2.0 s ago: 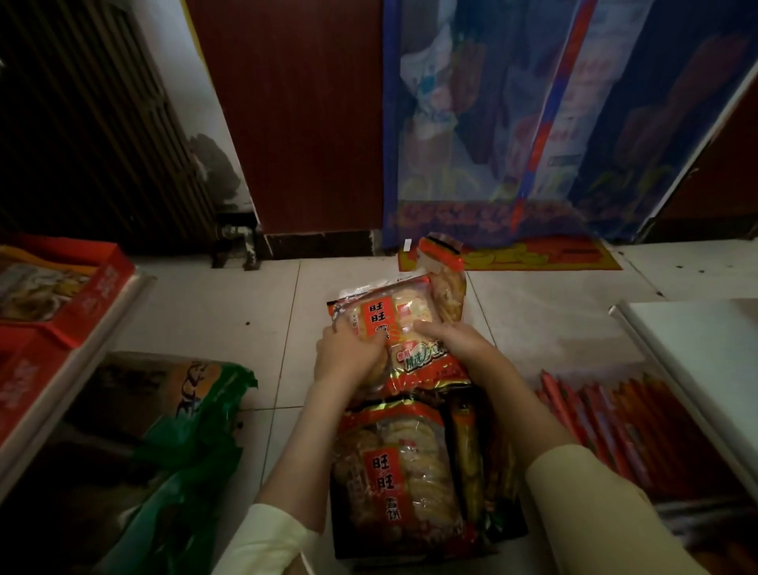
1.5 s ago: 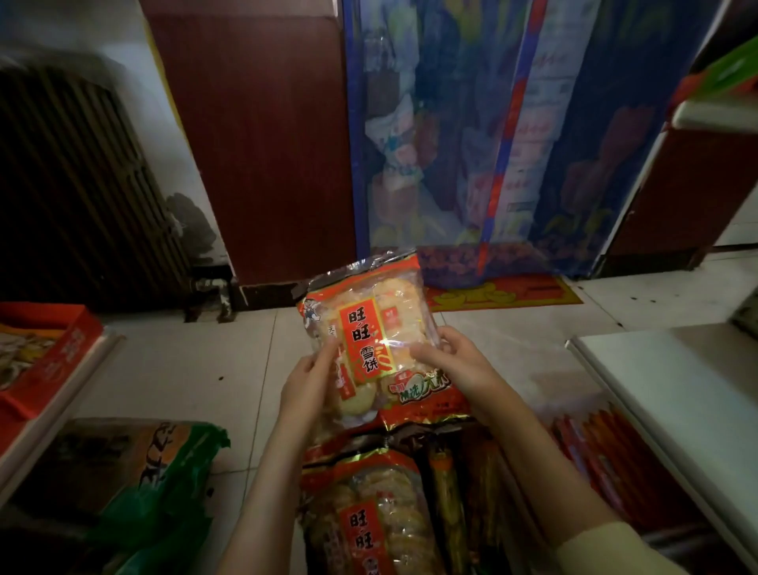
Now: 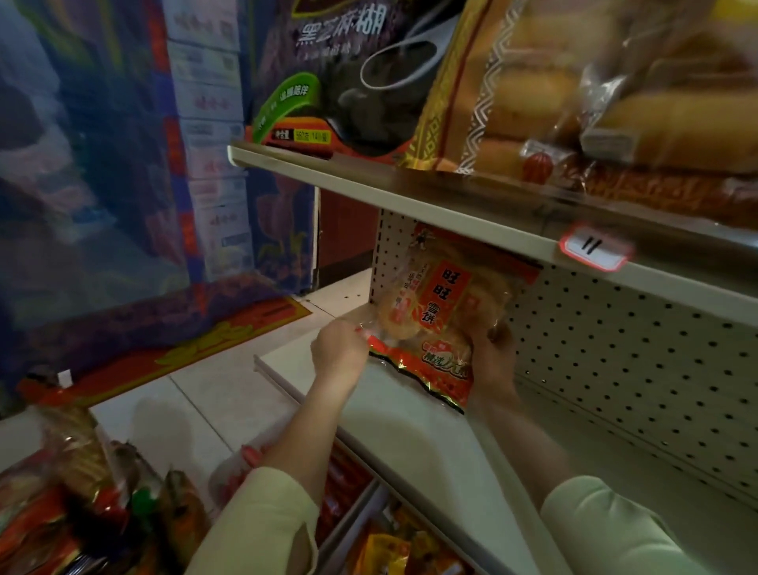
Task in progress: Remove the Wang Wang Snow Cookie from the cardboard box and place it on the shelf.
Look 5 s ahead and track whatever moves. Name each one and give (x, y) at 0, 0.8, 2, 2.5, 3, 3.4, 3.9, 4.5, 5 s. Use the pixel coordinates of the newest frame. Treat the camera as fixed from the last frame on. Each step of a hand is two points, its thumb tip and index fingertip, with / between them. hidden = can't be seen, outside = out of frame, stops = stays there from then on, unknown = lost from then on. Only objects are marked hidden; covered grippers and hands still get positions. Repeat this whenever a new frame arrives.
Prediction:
red Wang Wang snow cookie bag: (69, 439) (69, 439) (56, 430) (124, 424) (238, 395) (242, 420) (260, 431) (238, 432) (234, 434)
left hand: (360, 325)/(349, 329) (369, 336)/(357, 313) (7, 511)/(7, 472) (73, 431)/(39, 434) (151, 374)/(179, 409) (176, 391)/(161, 438) (169, 390)/(192, 422) (95, 416)/(131, 455) (66, 413)/(92, 456)
right hand: (461, 304)/(468, 302) (344, 315)/(384, 281) (51, 438)/(86, 427) (146, 377)/(153, 373) (291, 344)/(281, 360) (283, 305)/(302, 281) (259, 288)/(255, 303) (263, 282)/(256, 292) (296, 280)/(290, 291)

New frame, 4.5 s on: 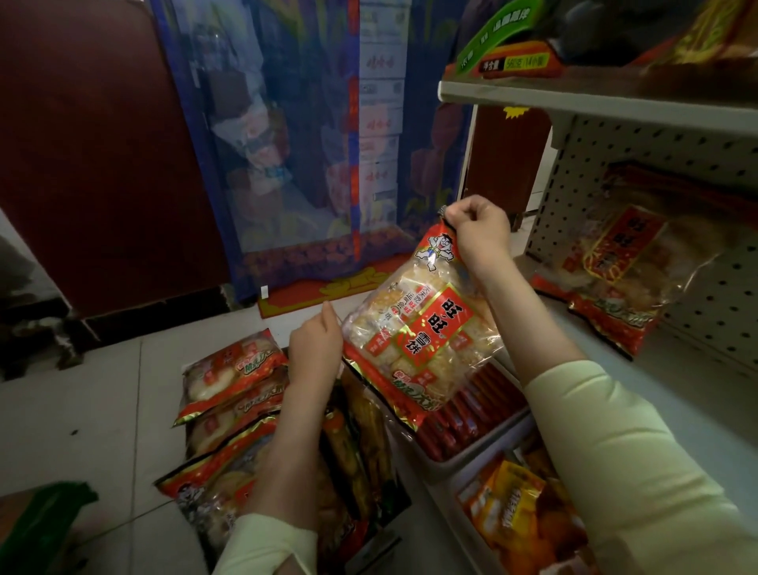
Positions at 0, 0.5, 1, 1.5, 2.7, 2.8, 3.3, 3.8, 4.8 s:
red Wang Wang snow cookie bag: (423, 328) (420, 328) (420, 303) (457, 265) (628, 264) (626, 266) (691, 215) stops
red Wang Wang snow cookie bag: (231, 373) (231, 373) (231, 373) (231, 373) (231, 373) (231, 373) (231, 373) (234, 368) (247, 348)
left hand: (323, 297)/(338, 333) (308, 291)/(315, 327) (416, 290)/(395, 287) (434, 240)/(421, 256) (596, 288)/(565, 238) (593, 287)/(565, 237) (428, 304)/(418, 271) (272, 383)/(248, 351) (229, 354)/(235, 338)
right hand: (449, 210)/(446, 216) (477, 211)/(474, 220) (428, 188)/(426, 198) (485, 247)/(495, 242) (608, 253)/(710, 254) (616, 254)/(728, 263) (419, 303)/(440, 270) (290, 355)/(302, 340) (271, 313)/(265, 342)

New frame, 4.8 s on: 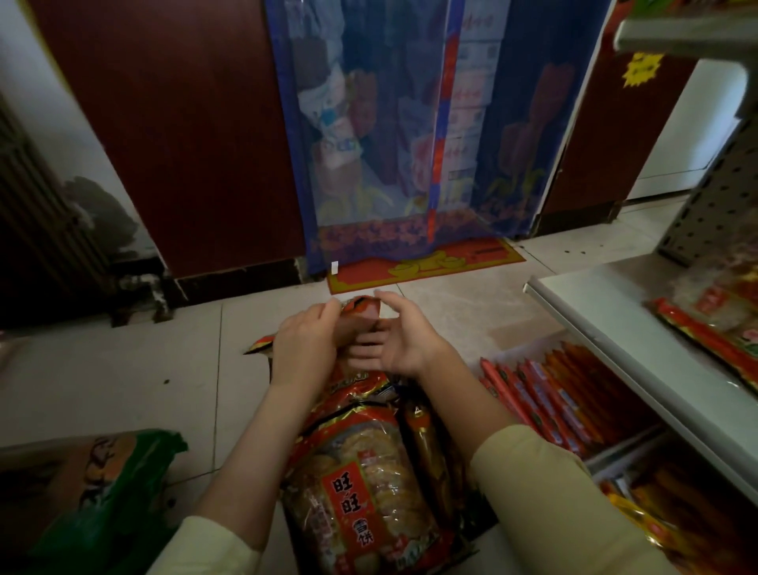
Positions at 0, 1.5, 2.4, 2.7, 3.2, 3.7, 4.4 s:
red Wang Wang snow cookie bag: (338, 330) (686, 240) outside outside (753, 274) (717, 268) (717, 268)
red Wang Wang snow cookie bag: (349, 389) (349, 389) (349, 389) (349, 389) (349, 389) (349, 389) (326, 382)
left hand: (323, 335)/(330, 319) (622, 328)/(589, 332) outside/(722, 243) outside/(709, 235) (747, 329)/(679, 222) (576, 288)/(577, 265) (340, 396)/(329, 379)
right hand: (367, 296)/(356, 325) (678, 294)/(700, 247) outside outside (733, 312)/outside (594, 312)/(614, 271) (357, 364)/(377, 374)

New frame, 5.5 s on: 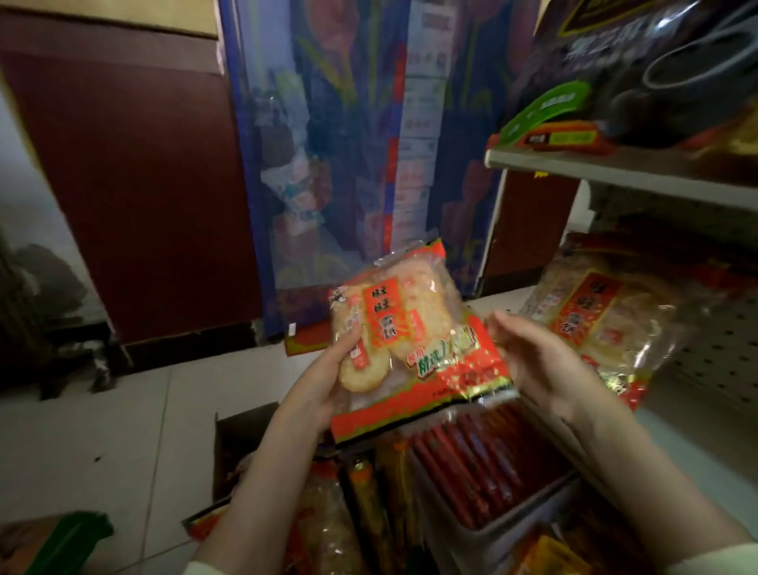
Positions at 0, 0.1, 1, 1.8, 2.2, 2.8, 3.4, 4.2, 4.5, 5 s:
red Wang Wang snow cookie bag: (405, 341) (452, 344) outside outside outside stops
red Wang Wang snow cookie bag: (314, 522) (314, 522) (314, 522) (314, 522) (314, 522) (291, 557) (354, 434) (745, 394) outside outside
left hand: (369, 327)/(387, 335) (405, 330)/(416, 328) (744, 383)/(703, 345) outside (521, 383)/(524, 363) (290, 482)/(288, 476) (343, 344)/(288, 292) (647, 345)/(600, 325) outside/(666, 329) outside/(715, 353)
right hand: (487, 316)/(476, 325) (527, 307)/(507, 318) unknown

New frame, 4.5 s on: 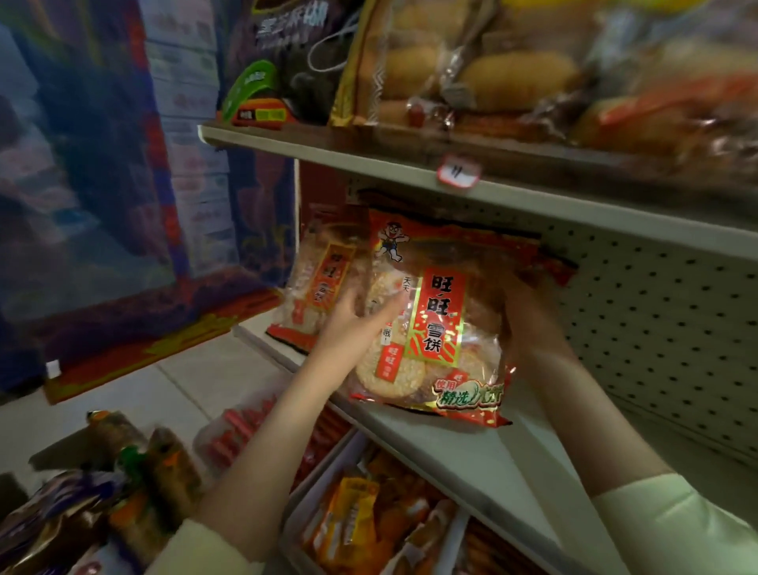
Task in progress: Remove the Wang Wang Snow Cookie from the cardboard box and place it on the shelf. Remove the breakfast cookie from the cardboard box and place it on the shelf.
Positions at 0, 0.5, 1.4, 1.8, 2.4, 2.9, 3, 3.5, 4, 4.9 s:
red Wang Wang snow cookie bag: (441, 318) (474, 327) (467, 327) (442, 336) stops
purple and gold breakfast cookie bag: (53, 498) (53, 498) (53, 498) (53, 498) (53, 498) outside outside (9, 541) (23, 534) (219, 364)
left hand: (412, 292)/(376, 278) (466, 310)/(413, 290) (455, 391)/(443, 313) (374, 353)/(374, 312) (35, 534)/(35, 499) outside/(27, 532) (58, 570)/(21, 530) (38, 540)/outside outside (147, 402)/(170, 418)
right hand: (481, 258)/(473, 266) (508, 309)/(505, 301) (460, 336)/(563, 294) (382, 356)/(405, 304) (111, 514)/(101, 463) (27, 542)/(24, 503) (15, 515)/(35, 483) (39, 515)/(79, 485) (12, 537)/(75, 486) (216, 366)/(242, 320)

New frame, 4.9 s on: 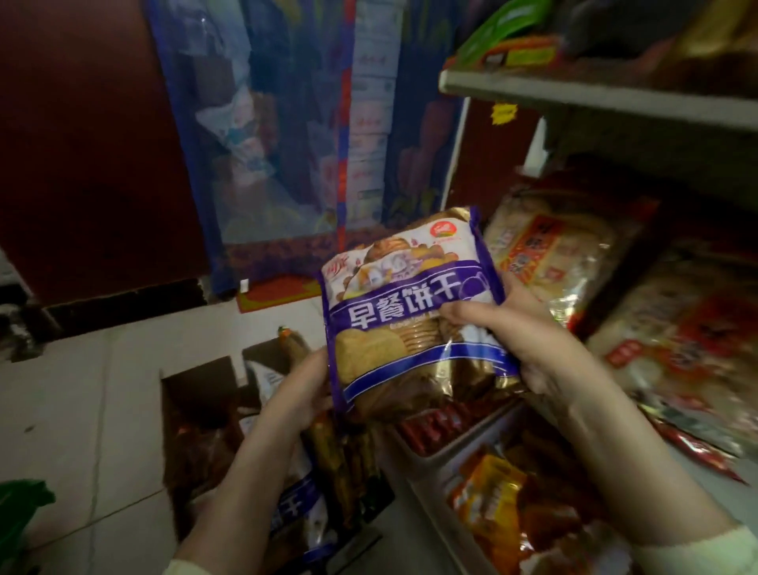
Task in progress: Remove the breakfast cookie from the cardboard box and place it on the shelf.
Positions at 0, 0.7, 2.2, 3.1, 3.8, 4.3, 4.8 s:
purple and gold breakfast cookie bag: (415, 314) outside outside hidden hidden hidden hidden
purple and gold breakfast cookie bag: (296, 504) (296, 504) (296, 504) (296, 504) (266, 516) (261, 523) (261, 524)
left hand: (349, 332)/(359, 351) outside outside (298, 425)/(289, 412) (279, 493)/(266, 453) (272, 486)/(271, 452) (264, 481)/(264, 461)
right hand: (439, 317)/(458, 277) outside outside (315, 428)/(320, 420) (283, 463)/(270, 413) (265, 477)/(273, 404) (261, 504)/(270, 460)

